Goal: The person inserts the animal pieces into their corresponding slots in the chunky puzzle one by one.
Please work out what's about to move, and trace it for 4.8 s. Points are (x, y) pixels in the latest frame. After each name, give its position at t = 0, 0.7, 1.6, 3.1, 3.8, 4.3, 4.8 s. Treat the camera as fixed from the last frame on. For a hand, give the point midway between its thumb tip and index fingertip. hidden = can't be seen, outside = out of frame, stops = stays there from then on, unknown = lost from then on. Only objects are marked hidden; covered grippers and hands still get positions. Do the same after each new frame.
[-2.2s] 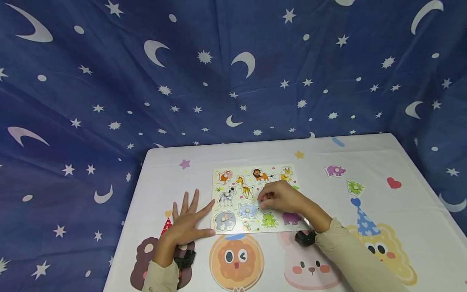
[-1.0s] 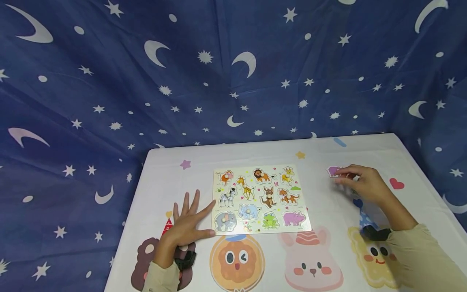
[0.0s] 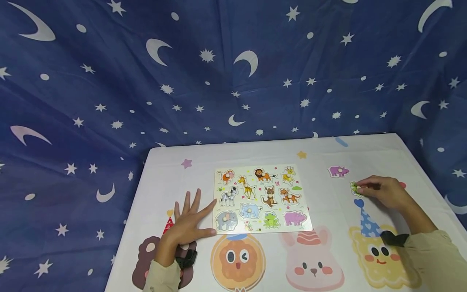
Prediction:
green frog puzzle piece: (358, 188) (345, 188) (344, 189) (276, 213) (271, 219) stops
right hand: (355, 187) (352, 193) (342, 189) (274, 214) (269, 222) (270, 222) (273, 215)

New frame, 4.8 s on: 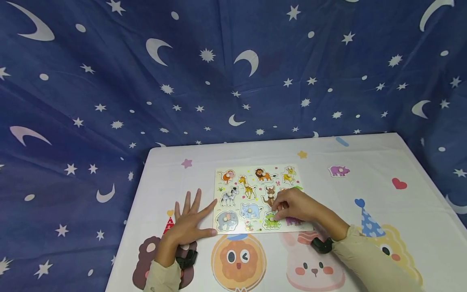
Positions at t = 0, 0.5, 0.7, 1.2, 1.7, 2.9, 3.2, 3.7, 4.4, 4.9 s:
purple rhino puzzle piece: (339, 171) (339, 171) (339, 171) (339, 171) (339, 171) (330, 179) (324, 183) (314, 192) (297, 210) (294, 216)
right hand: (274, 215) (320, 171) (335, 166) (346, 169) (340, 169) (331, 178) (325, 182) (314, 193) (298, 210) (294, 218)

